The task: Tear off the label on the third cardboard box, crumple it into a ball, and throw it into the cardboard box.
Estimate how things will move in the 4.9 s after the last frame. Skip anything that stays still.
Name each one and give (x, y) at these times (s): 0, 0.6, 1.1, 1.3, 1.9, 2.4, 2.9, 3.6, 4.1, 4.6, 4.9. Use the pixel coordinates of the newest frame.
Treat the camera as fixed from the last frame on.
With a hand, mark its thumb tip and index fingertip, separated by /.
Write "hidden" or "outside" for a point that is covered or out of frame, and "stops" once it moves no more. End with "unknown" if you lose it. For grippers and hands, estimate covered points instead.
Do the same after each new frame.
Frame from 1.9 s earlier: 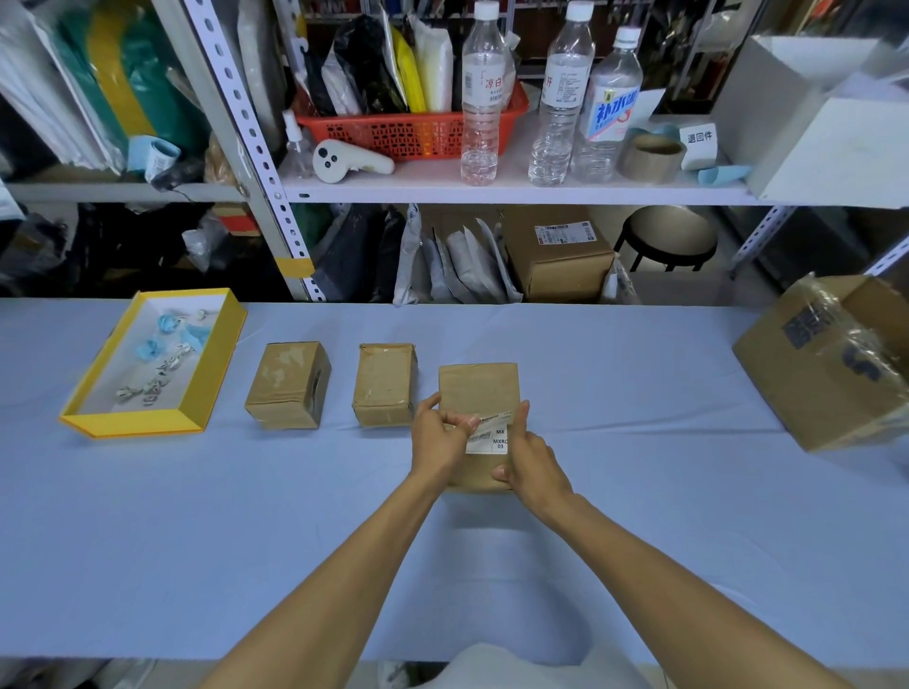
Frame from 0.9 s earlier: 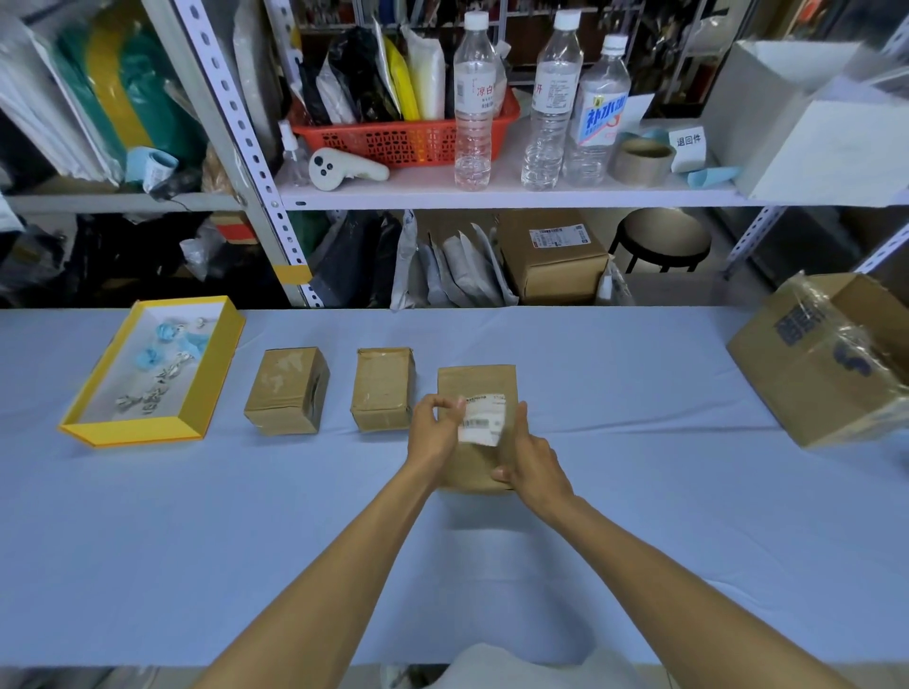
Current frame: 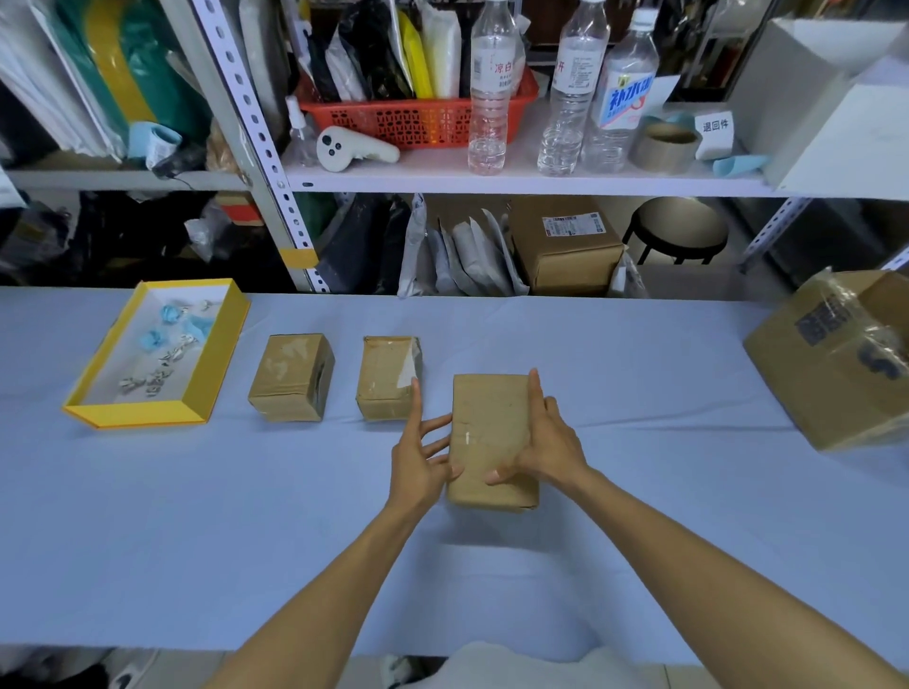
larger closed cardboard box: (493, 439) (499, 437) (497, 433) (495, 434) (494, 430) (494, 427) (511, 388) (515, 373) (513, 385) stops
white barcode label: (408, 369) (410, 371) (412, 366) (410, 363) (406, 363) (411, 361) (463, 326) (487, 320) (501, 351) (508, 383) (494, 370)
left hand: (458, 465)/(416, 387) (468, 457)/(419, 384) (474, 443)/(421, 384) (471, 445)/(417, 385) (468, 442)/(412, 375) (466, 440)/(418, 377) (481, 403)/(463, 335) (488, 345)/(479, 335) (501, 360)/(486, 344) (499, 363)/(496, 372) (488, 375)/(480, 368)
right hand: (480, 477)/(537, 368) (467, 437)/(534, 377) (463, 436)/(529, 369) (502, 388)/(530, 367) (510, 415)/(530, 361) (509, 427)/(518, 404) (545, 379)/(537, 369) (530, 360)/(551, 335) (503, 361)/(511, 347) (520, 379)/(506, 386) (505, 378)/(509, 362)

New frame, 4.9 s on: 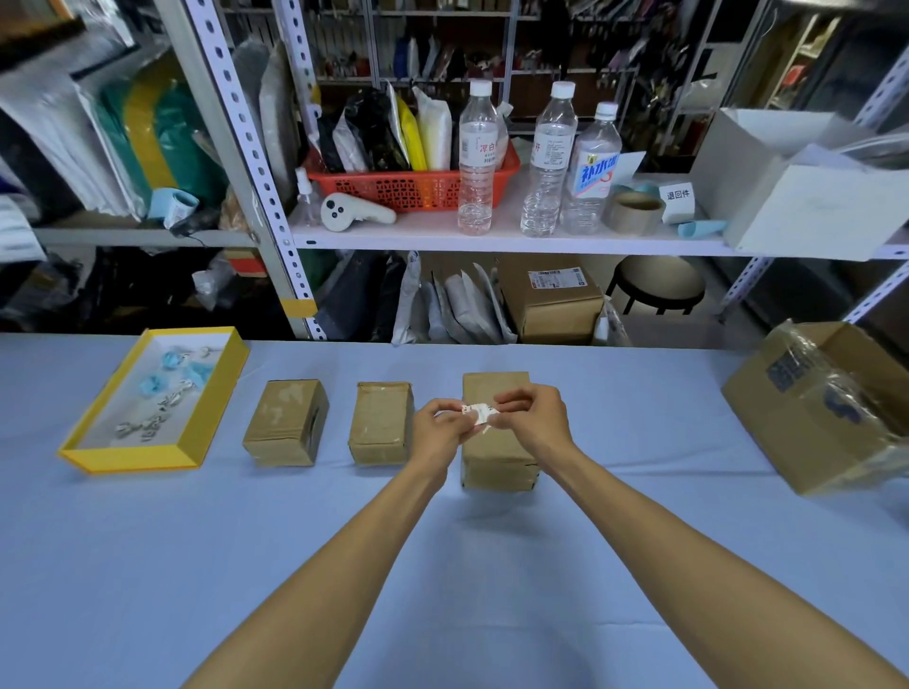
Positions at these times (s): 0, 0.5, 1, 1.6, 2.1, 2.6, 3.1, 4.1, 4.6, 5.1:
white barcode label: (480, 415) (491, 429) (492, 420) (490, 425) (496, 424) (497, 422) (628, 448) (882, 506) (887, 419) outside
left hand: (475, 419)/(467, 412) (484, 419)/(489, 412) (488, 427)/(482, 415) (493, 426)/(483, 413) (492, 424)/(492, 408) (499, 417)/(500, 416) (626, 446)/(621, 447) (850, 493)/(862, 508) (878, 418)/(882, 424) outside
right hand: (490, 422)/(494, 407) (493, 427)/(499, 418) (493, 420)/(496, 408) (491, 422)/(493, 422) (502, 419)/(495, 424) (496, 426)/(493, 424) (633, 465)/(626, 455) (886, 511)/(895, 509) (885, 423)/(891, 424) outside

